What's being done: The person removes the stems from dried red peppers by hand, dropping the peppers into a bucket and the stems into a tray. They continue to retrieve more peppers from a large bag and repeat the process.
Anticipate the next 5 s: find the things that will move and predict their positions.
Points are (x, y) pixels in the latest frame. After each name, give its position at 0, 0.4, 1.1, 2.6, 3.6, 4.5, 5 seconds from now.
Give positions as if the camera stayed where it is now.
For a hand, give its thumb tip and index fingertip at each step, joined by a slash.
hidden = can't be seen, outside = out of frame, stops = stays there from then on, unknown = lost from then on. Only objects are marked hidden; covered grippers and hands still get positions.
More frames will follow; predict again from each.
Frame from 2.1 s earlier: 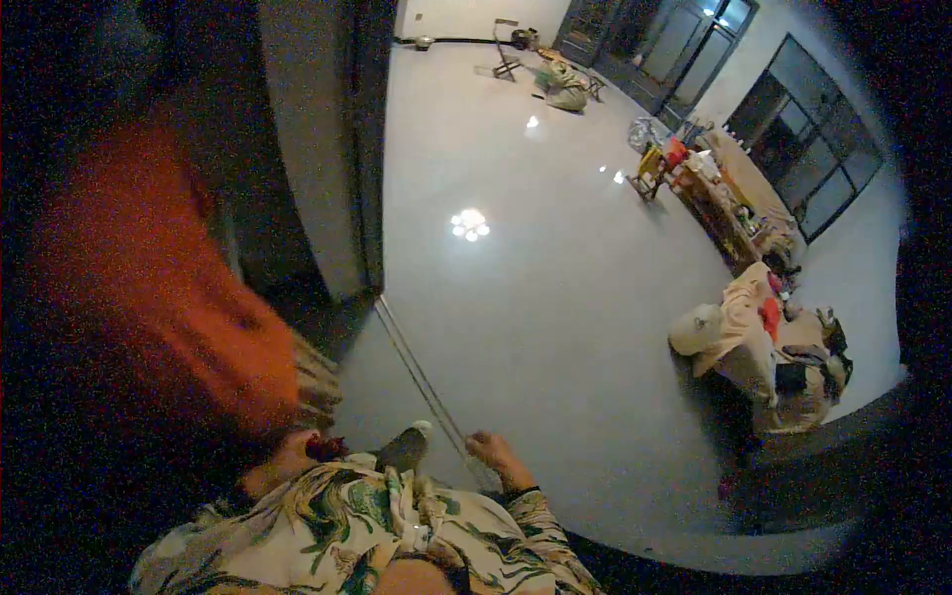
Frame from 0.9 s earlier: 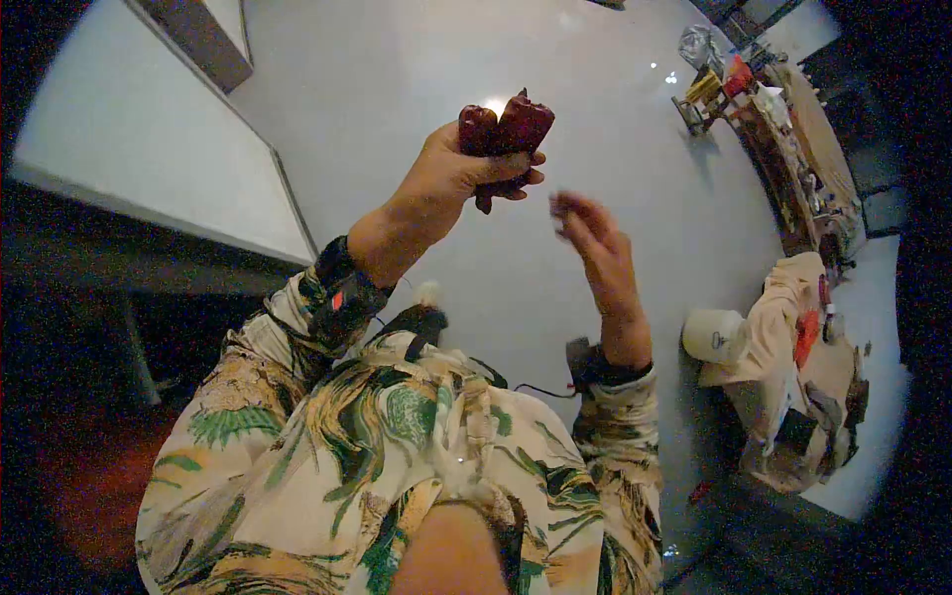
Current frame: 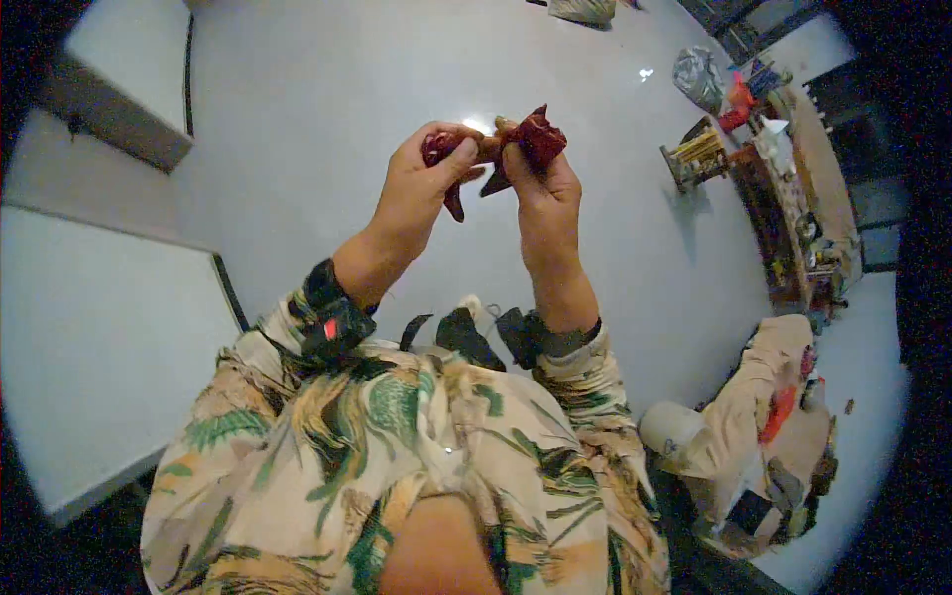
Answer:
bunch of dried red peppers: (506, 149) (360, 182) (355, 202) outside outside outside outside
left hand: (468, 143)/(476, 139) (349, 151)/(366, 129) (323, 215)/(319, 188) outside outside outside outside
right hand: (508, 150)/(505, 131) (359, 193)/(364, 171) (354, 224)/(355, 204) outside outside outside outside

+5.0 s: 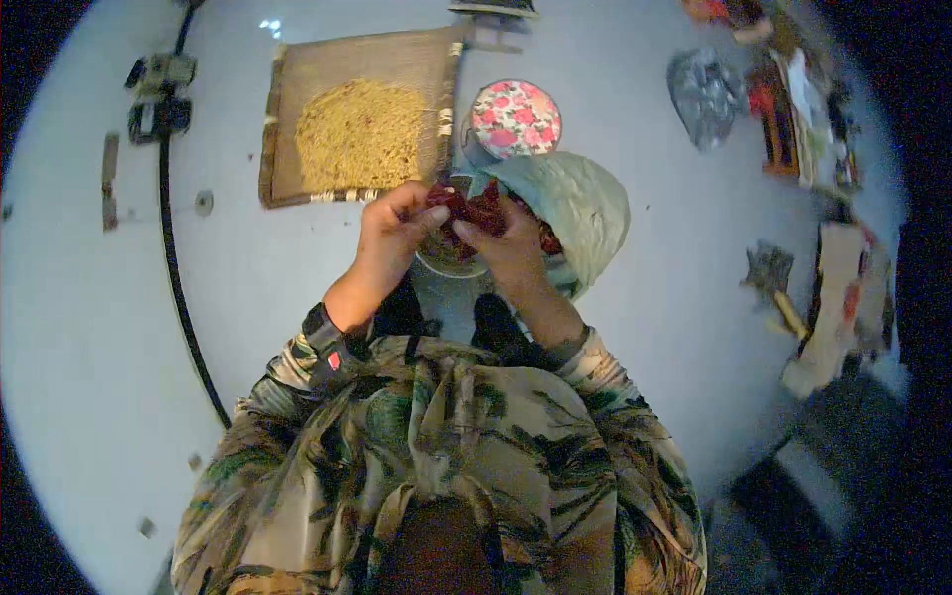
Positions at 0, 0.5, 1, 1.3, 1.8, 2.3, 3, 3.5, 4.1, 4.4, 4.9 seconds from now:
bunch of dried red peppers: (467, 208) (470, 148) (491, 174) (474, 195) (390, 285) (455, 266) (480, 212) (476, 214) (484, 213) (483, 216) (494, 210)
left hand: (450, 220)/(450, 205) (455, 136)/(459, 131) (482, 168)/(483, 162) (464, 191)/(464, 186) (373, 282)/(379, 272) (437, 265)/(442, 257) (470, 211)/(472, 195) (466, 212)/(468, 191) (470, 214)/(476, 201) (473, 215)/(480, 202) (480, 224)/(482, 202)
right hand: (462, 229)/(470, 208) (464, 157)/(469, 147) (487, 178)/(492, 173) (468, 199)/(473, 190) (385, 286)/(391, 270) (451, 269)/(459, 260) (477, 213)/(482, 208) (472, 214)/(479, 205) (479, 213)/(488, 206) (479, 213)/(480, 207) (486, 210)/(492, 203)

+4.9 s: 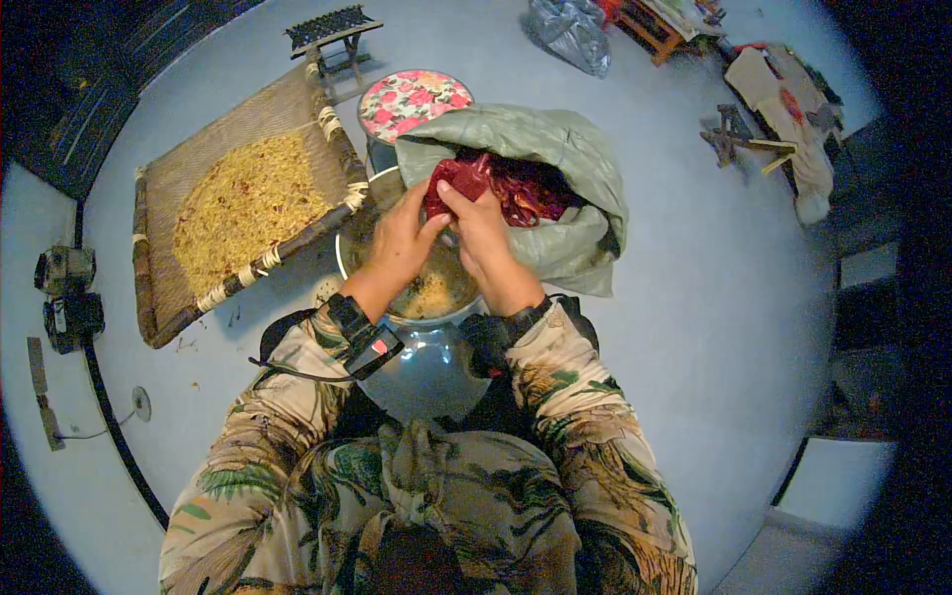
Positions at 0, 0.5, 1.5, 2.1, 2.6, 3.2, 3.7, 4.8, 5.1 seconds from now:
bunch of dried red peppers: (457, 181) (466, 171) (463, 160) (455, 156) (450, 158) (479, 167) (538, 158) hidden hidden
green woven sack of peppers: (533, 193) (533, 193) (533, 193) (533, 193) (533, 193) (533, 193) (533, 193) (514, 167) (516, 165)
left hand: (446, 218)/(431, 181) (449, 198)/(440, 182) (459, 184)/(458, 178) (453, 178)/(448, 172) (447, 174)/(447, 164) (455, 193)/(457, 176) (459, 202)/(452, 184) (469, 221)/(468, 198) (461, 211)/(458, 183)
right hand: (443, 186)/(448, 174) (457, 184)/(463, 172) (480, 176)/(471, 177) (464, 184)/(466, 178) (468, 180)/(468, 175) (451, 180)/(468, 160) (509, 152)/(510, 156) (549, 106)/(548, 86) (530, 122)/(531, 106)

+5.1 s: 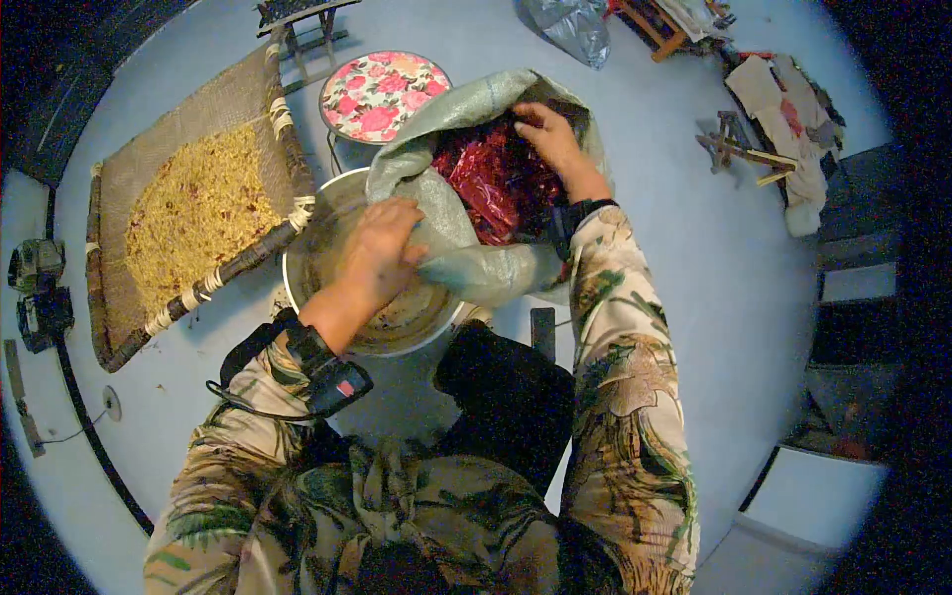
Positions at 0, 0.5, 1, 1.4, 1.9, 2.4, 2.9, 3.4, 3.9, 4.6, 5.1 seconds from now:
bunch of dried red peppers: hidden hidden (513, 182) (521, 179) (490, 177) (476, 168) (461, 165) (474, 169) (466, 167) (464, 166) (458, 169)
left hand: (421, 248)/(419, 213) (420, 242)/(418, 210) (433, 238)/(431, 204) (482, 234)/(473, 185) (479, 200)/(473, 174) (464, 172)/(462, 159) (426, 160)/(431, 154) (438, 184)/(438, 168) (444, 188)/(437, 176) (443, 180)/(446, 166) (465, 191)/(459, 167)
right hand: (515, 127)/(518, 107) (512, 189)/(535, 155) (511, 173)/(517, 164) (533, 171)/(534, 163) (517, 175)/(513, 165) (488, 186)/(504, 155) (515, 178)/(521, 159) (519, 173)/(520, 145) (499, 172)/(503, 143) (530, 164)/(534, 141) (533, 148)/(482, 131)

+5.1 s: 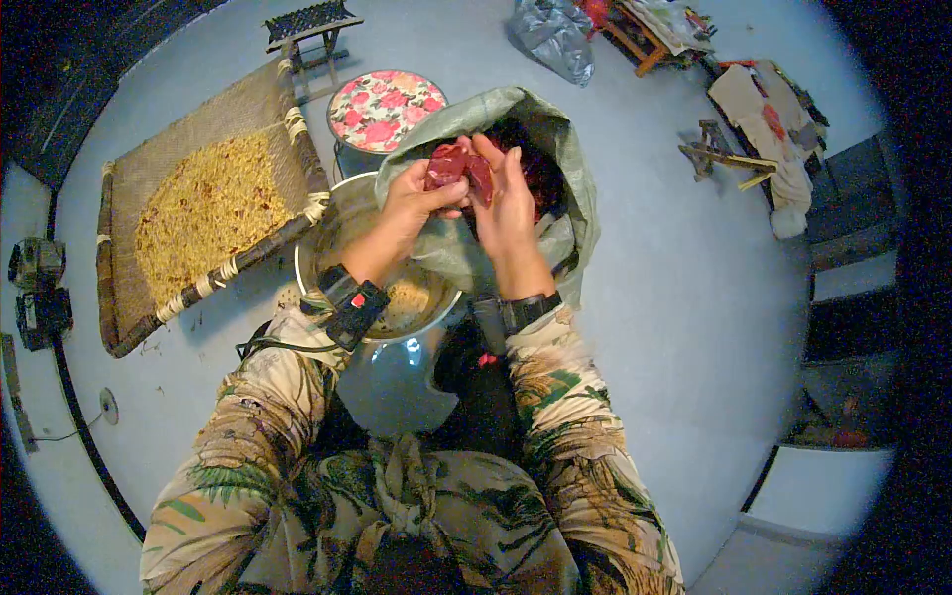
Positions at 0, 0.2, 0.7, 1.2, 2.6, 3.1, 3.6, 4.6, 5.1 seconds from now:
bunch of dried red peppers: (458, 170) (441, 175) (425, 160) (422, 158) (436, 169) (486, 167) hidden hidden hidden
left hand: (464, 187)/(459, 168) (457, 184)/(447, 163) (441, 175)/(428, 149) (440, 171)/(425, 146) (441, 185)/(436, 167) (438, 193)/(431, 168) (431, 203)/(427, 181) (434, 232)/(436, 208) (453, 221)/(451, 202)
right hand: (520, 150)/(477, 139) (501, 151)/(465, 135) (459, 173)/(459, 157) (455, 179)/(455, 161) (439, 179)/(443, 159) (493, 169)/(496, 162) (532, 192)/(548, 197) (506, 175)/(524, 185) (485, 167)/(495, 134)

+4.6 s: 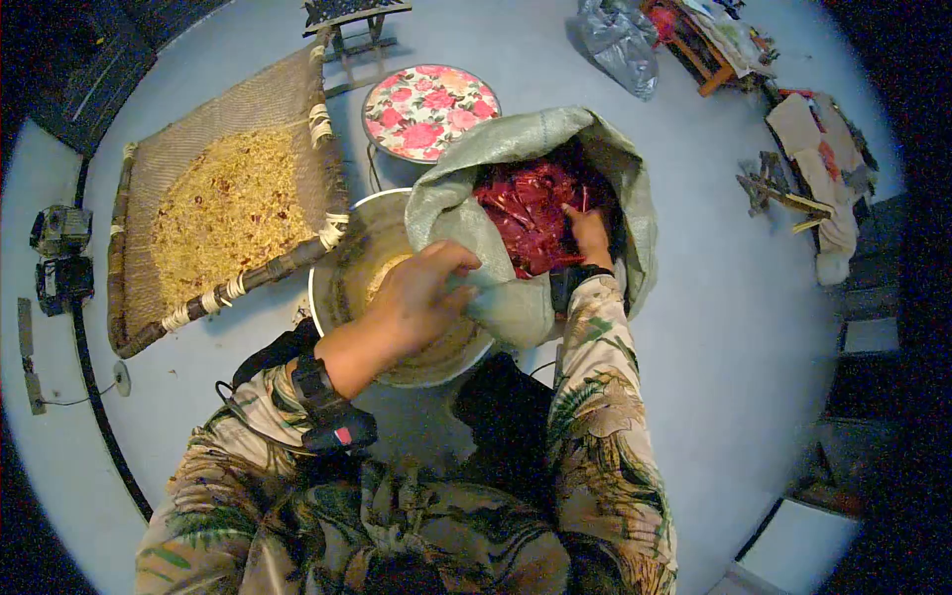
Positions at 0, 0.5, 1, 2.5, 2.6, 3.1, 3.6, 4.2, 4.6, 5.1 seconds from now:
bunch of dried red peppers: hidden (552, 183) (585, 203) (559, 228) (560, 227) (561, 229) (562, 234) (540, 224) (533, 223) (534, 219)
left hand: (467, 291)/(472, 262) (492, 278)/(492, 253) (491, 256)/(491, 234) (492, 232)/(492, 224) (495, 234)/(495, 219) (492, 231)/(495, 214) (503, 251)/(508, 200) (490, 242)/(496, 218) (492, 228)/(494, 204) (491, 231)/(492, 206)
right hand: (560, 205)/(578, 216) (538, 199)/(553, 159) (566, 213)/(580, 184) (599, 211)/(578, 200) (598, 211)/(575, 198) (592, 211)/(566, 194) (616, 217)/(588, 202) (563, 211)/(539, 198) (561, 210)/(538, 199) (548, 211)/(530, 198)

